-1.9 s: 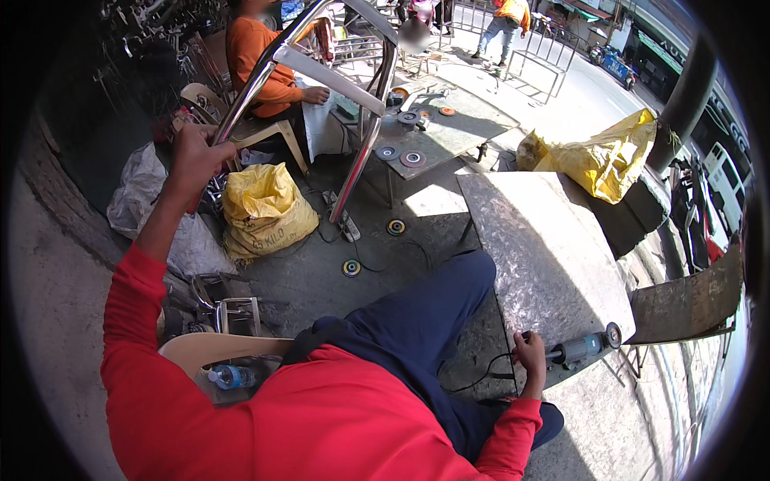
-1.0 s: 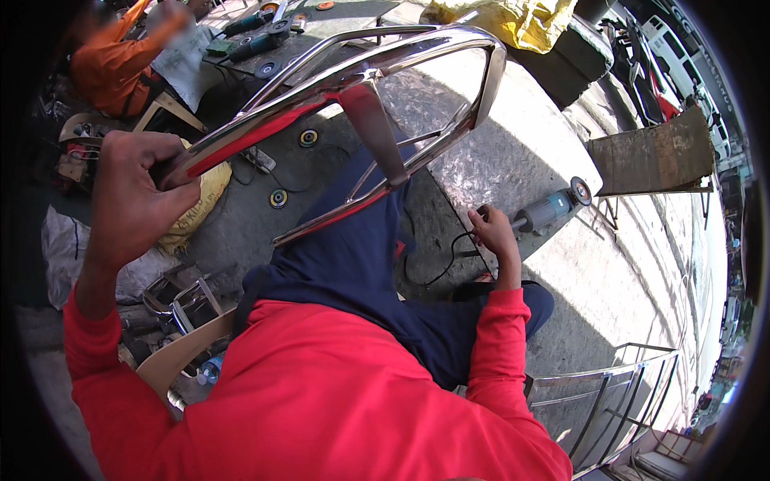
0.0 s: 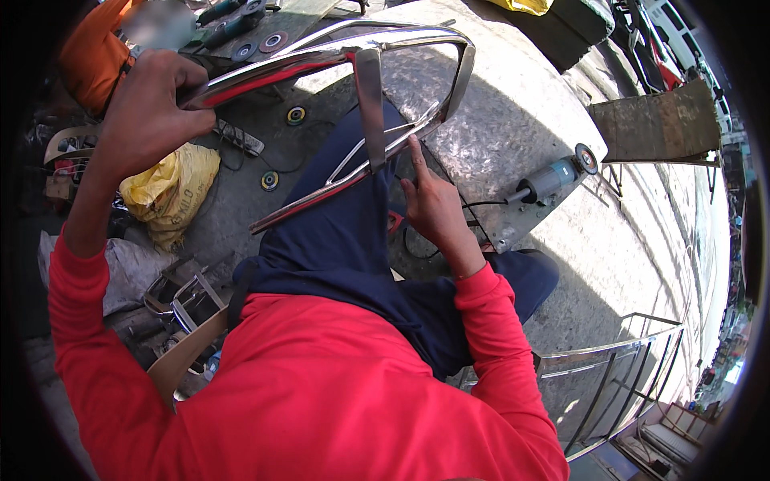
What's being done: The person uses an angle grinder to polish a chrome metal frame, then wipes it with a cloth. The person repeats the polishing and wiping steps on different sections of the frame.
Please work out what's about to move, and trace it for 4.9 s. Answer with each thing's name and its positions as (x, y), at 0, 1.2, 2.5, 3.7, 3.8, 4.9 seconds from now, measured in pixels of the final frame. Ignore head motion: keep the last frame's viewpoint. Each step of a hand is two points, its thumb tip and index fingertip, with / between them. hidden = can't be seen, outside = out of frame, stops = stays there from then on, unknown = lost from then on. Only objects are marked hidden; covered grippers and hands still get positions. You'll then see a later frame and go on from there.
chrome tubular metal frame: (371, 108) (366, 100) (306, 115) (331, 114) (332, 114) (352, 116)
left hand: (191, 113)/(160, 107) (219, 102)/(208, 88) (229, 92)/(230, 79) (193, 115)/(174, 115) (193, 112)/(173, 112) (215, 84)/(192, 76)
right hand: (407, 184)/(416, 136) (400, 180)/(406, 129) (419, 177)/(425, 130) (387, 200)/(380, 154) (390, 199)/(382, 154) (476, 183)/(488, 168)

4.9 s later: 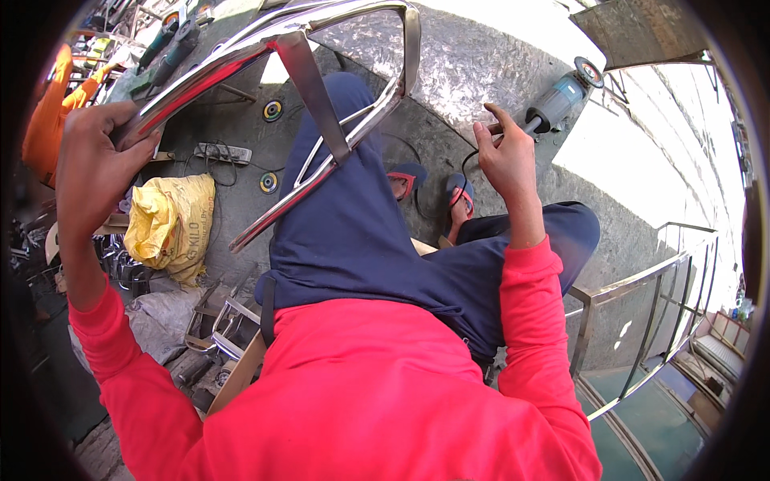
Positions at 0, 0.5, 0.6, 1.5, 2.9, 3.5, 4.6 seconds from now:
chrome tubular metal frame: (315, 96) (434, 71) (437, 68) (432, 73) (414, 63) stops
teal angle grinder with polishing disc: (561, 100) (561, 100) (561, 100) (561, 100) (564, 96) (576, 105) (581, 161)
left hand: (149, 131)/(122, 137) (280, 6)/outside outside outside (554, 140)/(533, 99) (574, 143)/(548, 124) (532, 228)/(537, 206)
right hand: (480, 125)/(488, 106) (555, 130)/(553, 129) (556, 132)/(554, 132) (557, 134)/(551, 137) (569, 110)/(562, 119) (601, 108)/(568, 99) (586, 154)/(560, 150)

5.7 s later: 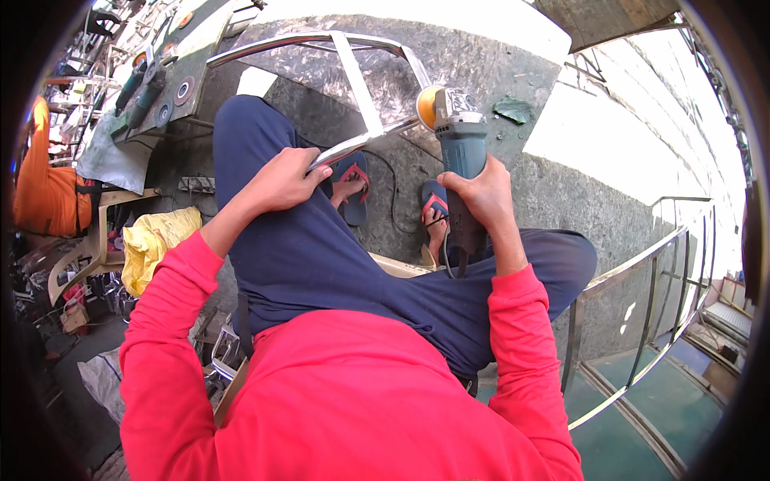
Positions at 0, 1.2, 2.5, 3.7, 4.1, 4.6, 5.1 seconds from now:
teal angle grinder with polishing disc: (463, 156) (451, 154) (487, 155) stops
left hand: (328, 171)/(313, 169) (332, 178)/(318, 177) (361, 168)/(329, 159) outside outside (200, 431)/(236, 398) (266, 62)/(251, 60)
right hand: (445, 175)/(466, 168) (442, 175)/(464, 162) (469, 169)/(490, 165) stops

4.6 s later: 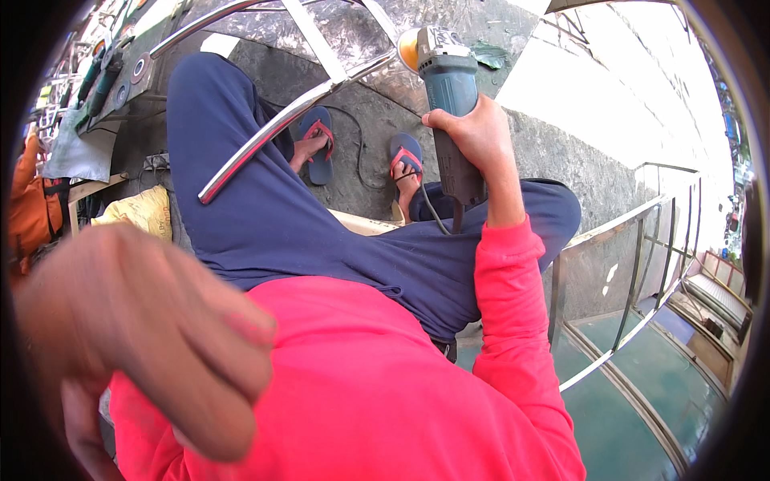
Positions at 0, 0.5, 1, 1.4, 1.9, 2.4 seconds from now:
chrome tubular metal frame: (313, 34) (315, 36) (337, 13) (339, 19) (334, 19) (332, 21)
teal angle grinder with polishing disc: (451, 99) (455, 97) (440, 96) (418, 99) (410, 99) (400, 105)
left hand: (124, 430)/(149, 392) (217, 24)/(202, 24) outside outside outside outside
right hand: (432, 118)/(456, 117) (433, 113)/(458, 111) (425, 118)/(454, 113) (407, 123)/(438, 114) (399, 125)/(432, 114) (393, 127)/(425, 117)

